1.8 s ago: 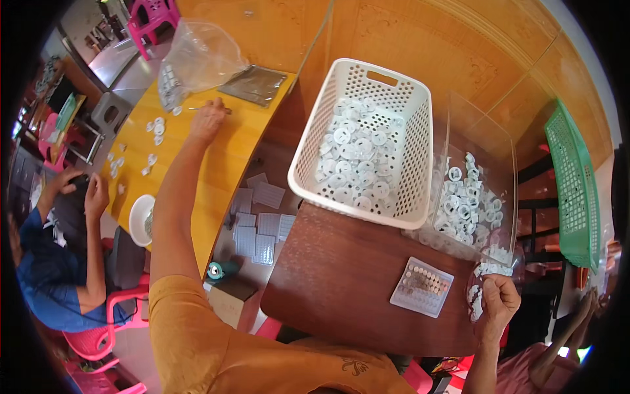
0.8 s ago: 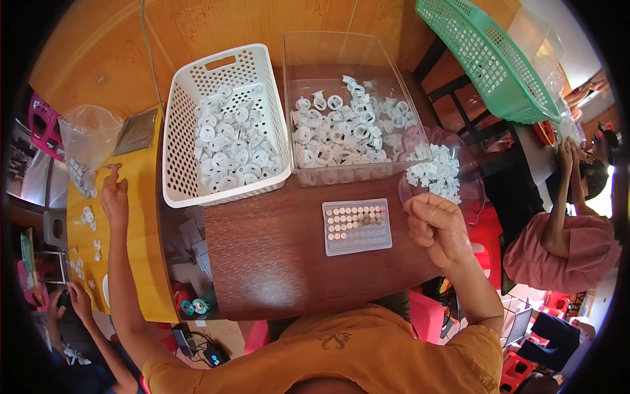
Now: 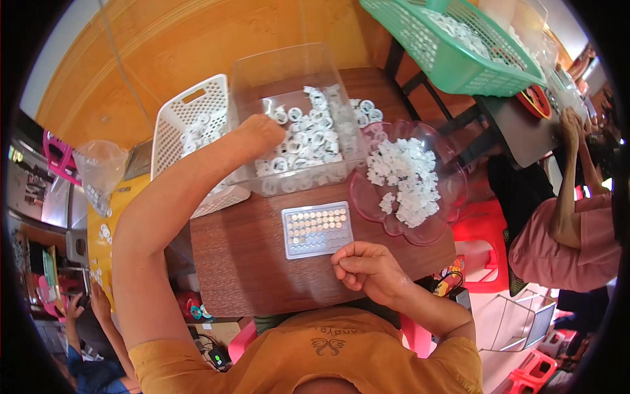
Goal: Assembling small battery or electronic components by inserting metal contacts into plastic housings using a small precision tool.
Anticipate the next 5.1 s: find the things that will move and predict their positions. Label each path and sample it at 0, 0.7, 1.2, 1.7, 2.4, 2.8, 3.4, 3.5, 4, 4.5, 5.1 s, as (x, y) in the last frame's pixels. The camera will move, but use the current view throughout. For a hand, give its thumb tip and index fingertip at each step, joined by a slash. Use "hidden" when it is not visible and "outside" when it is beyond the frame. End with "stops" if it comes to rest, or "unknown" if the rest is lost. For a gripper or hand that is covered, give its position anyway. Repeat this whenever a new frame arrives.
round white plastic housing: hidden (250, 156) (297, 264) (304, 254) (294, 253) (289, 251) (293, 251) (293, 251) (297, 255) (301, 258) (310, 270)
silver button battery: hidden hidden hidden hidden hidden hidden (332, 239) (332, 239) (334, 240) (324, 242) (310, 271)
left hand: (266, 156)/(266, 142) (273, 170)/(273, 153) (299, 275)/(293, 248) (300, 263)/(301, 243) (282, 255)/(297, 245) stops
right hand: (344, 261)/(337, 261) (351, 259)/(345, 258) (314, 262)/(314, 266) (317, 256)/(319, 260) (303, 259)/(306, 264) (326, 224)/(321, 226) (329, 214)/(320, 211) (332, 219)/(326, 215) (347, 242)/(344, 241) (332, 245)/(335, 242) (321, 270)/(320, 268)

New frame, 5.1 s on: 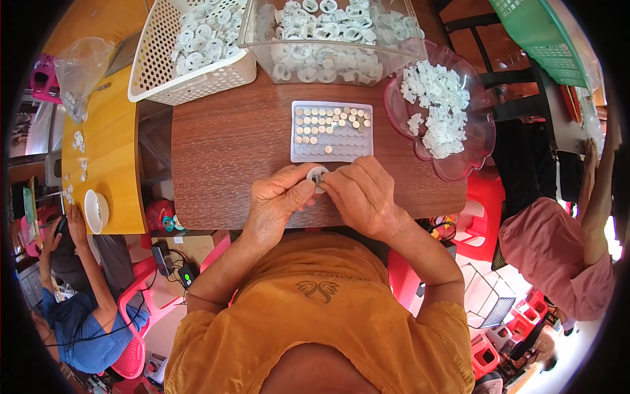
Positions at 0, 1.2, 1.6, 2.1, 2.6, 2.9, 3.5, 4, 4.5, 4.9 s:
round white plastic housing: (318, 178) (316, 185) (299, 177) (303, 177) (310, 183) (309, 186) (309, 187) (309, 186) (312, 187) (307, 179)
silver button battery: (320, 179) hidden (302, 178) (306, 178) hidden hidden hidden hidden hidden hidden
silver button battery: (328, 149) (328, 149) (328, 149) (327, 155) (313, 183) (311, 186) (312, 187) (310, 184) (309, 182) (308, 180)
left hand: (311, 184)/(318, 167) (315, 192)/(320, 173) (292, 180)/(299, 166) (293, 177)/(304, 165) (306, 190)/(312, 173) (306, 193)/(311, 176) (307, 194)/(310, 175) (308, 195)/(311, 173) (313, 195)/(316, 175) (297, 184)/(309, 167)
right hand: (331, 181)/(333, 178) (320, 182)/(327, 173) (342, 152)/(341, 143) (335, 157)/(336, 153) (329, 196)/(327, 181) (328, 202)/(322, 187) (324, 190)/(323, 184) (324, 190)/(321, 184) (313, 186)/(317, 174) (314, 177)/(317, 171)

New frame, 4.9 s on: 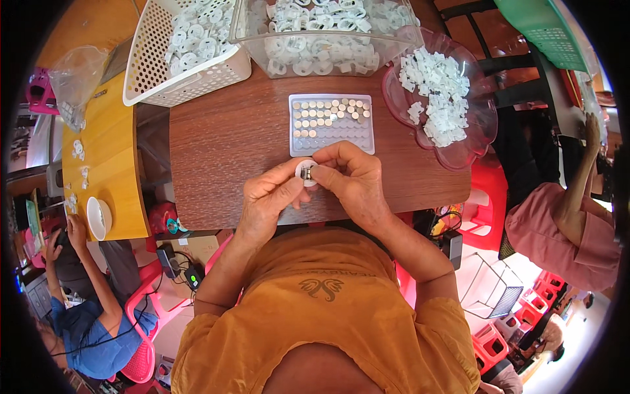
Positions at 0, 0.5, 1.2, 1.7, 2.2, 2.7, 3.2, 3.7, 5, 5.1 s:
round white plastic housing: (307, 173) (306, 177) (306, 175) (300, 185) (307, 186) (312, 184) (313, 183) (354, 163) (331, 179) (330, 179)
small white plastic battery cover: hidden hidden hidden hidden hidden hidden hidden (367, 164) (335, 181) (334, 181)
left hand: (297, 178)/(309, 161) (298, 183)/(310, 162) (295, 177)/(307, 162) (294, 177)/(305, 170) (302, 181)/(310, 173) (309, 180)/(315, 171) (312, 182)/(318, 170) (344, 164)/(352, 150) (323, 184)/(331, 163) (323, 185)/(331, 164)
right hand: (314, 170)/(316, 164) (317, 176)/(317, 168) (315, 178)/(317, 174) (309, 188)/(312, 184) (437, 110)/(438, 103) (420, 107)/(419, 105) (429, 107)/(433, 106) (375, 173)/(380, 168) (348, 177)/(352, 172) (348, 178)/(349, 173)

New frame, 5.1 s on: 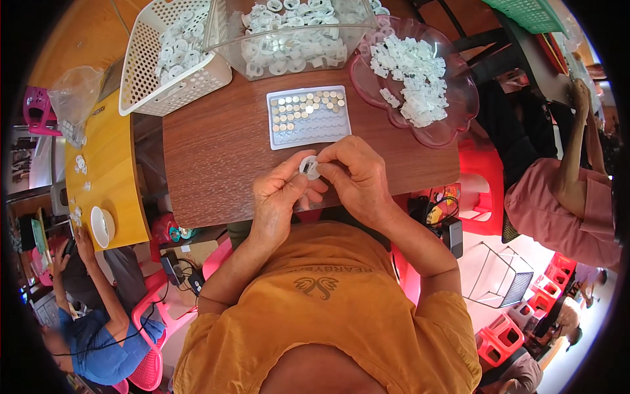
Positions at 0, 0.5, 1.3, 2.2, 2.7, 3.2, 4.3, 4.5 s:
round white plastic housing: (310, 167) (311, 169) (310, 167) (312, 170) (310, 172) (311, 173) (259, 153) (171, 69)
left hand: (304, 173)/(312, 154) (306, 180)/(311, 154) (305, 181)/(310, 152) (306, 180)/(314, 157) (306, 172)/(314, 158) (304, 172)/(310, 158) (253, 157)/(253, 137) (165, 75)/(160, 59)
right hand: (327, 165)/(327, 159) (327, 167)/(329, 162) (327, 166)/(330, 163) (324, 168)/(323, 165) (322, 170)/(322, 162) (318, 173)/(322, 166) (318, 175)/(317, 168) (329, 160)/(328, 152)

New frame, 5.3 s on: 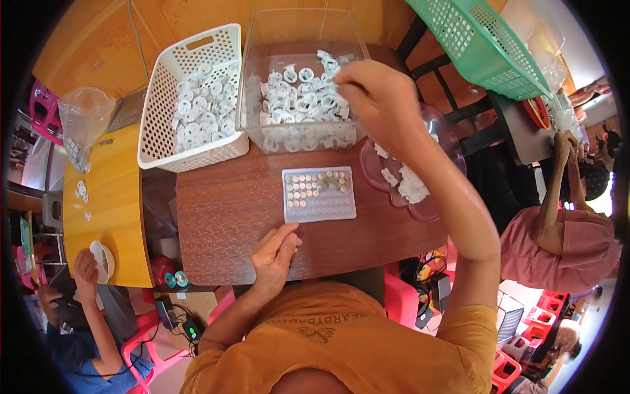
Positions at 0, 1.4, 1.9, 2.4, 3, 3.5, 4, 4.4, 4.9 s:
round white plastic housing: hidden (310, 101) (317, 166) (297, 235) (297, 243) (287, 240) (284, 238) (284, 239) (293, 240)
silver button battery: (302, 203) (302, 203) (302, 203) (302, 203) (302, 203) (304, 203) (300, 202) (302, 214) (306, 233)
left hand: (294, 236)/(295, 225) (298, 230)/(300, 219) (288, 228)/(284, 211) (292, 246)/(295, 218) (283, 244)/(301, 228) (276, 242)/(291, 226) (272, 238)/(289, 224) (271, 238)/(290, 226) (277, 239)/(298, 226)
right hand: (345, 87)/(343, 83) (315, 98)/(314, 91) (328, 161)/(331, 161) (308, 236)/(308, 241) (311, 254)/(308, 248) (311, 206)/(311, 201) (306, 206)/(310, 207) (304, 206)/(308, 205) (314, 235)/(317, 233)

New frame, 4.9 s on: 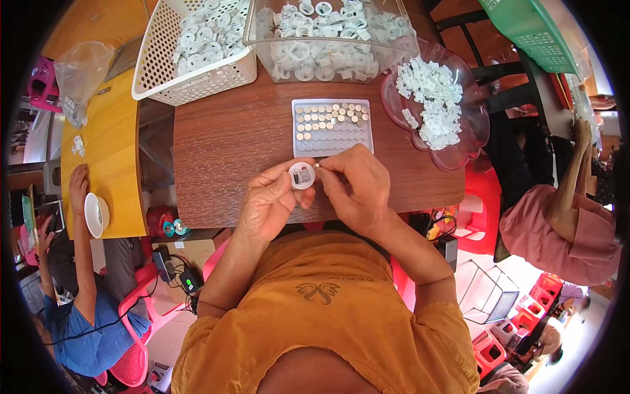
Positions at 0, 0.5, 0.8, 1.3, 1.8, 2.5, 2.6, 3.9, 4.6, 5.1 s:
round white plastic housing: (301, 175) (313, 185) (314, 188) (316, 192) (315, 191) (321, 194) (321, 195) (301, 182) (297, 178) (303, 174)
silver button battery: (317, 165) (317, 185) (316, 188) (318, 192) (319, 190) hidden hidden (304, 182) (300, 179) (306, 175)
silver button battery: (307, 136) (307, 136) (307, 136) (307, 136) (307, 136) (307, 136) (307, 136) (310, 136) (317, 142) (323, 148)
left hand: (282, 173)/(307, 161) (299, 183)/(317, 172) (302, 187)/(318, 176) (307, 192)/(320, 180) (307, 192)/(319, 179) (314, 192)/(326, 181) (315, 194)/(327, 183) (288, 181)/(303, 167) (283, 174)/(300, 164) (287, 168)/(304, 161)
right hand: (326, 170)/(330, 167) (324, 196)/(329, 184) (325, 199)/(329, 193) (324, 199)/(330, 197) (327, 195)/(331, 193) (329, 207)/(337, 203) (328, 207)/(337, 203) (325, 139)/(323, 133) (316, 140)/(316, 137) (331, 155)/(330, 145)

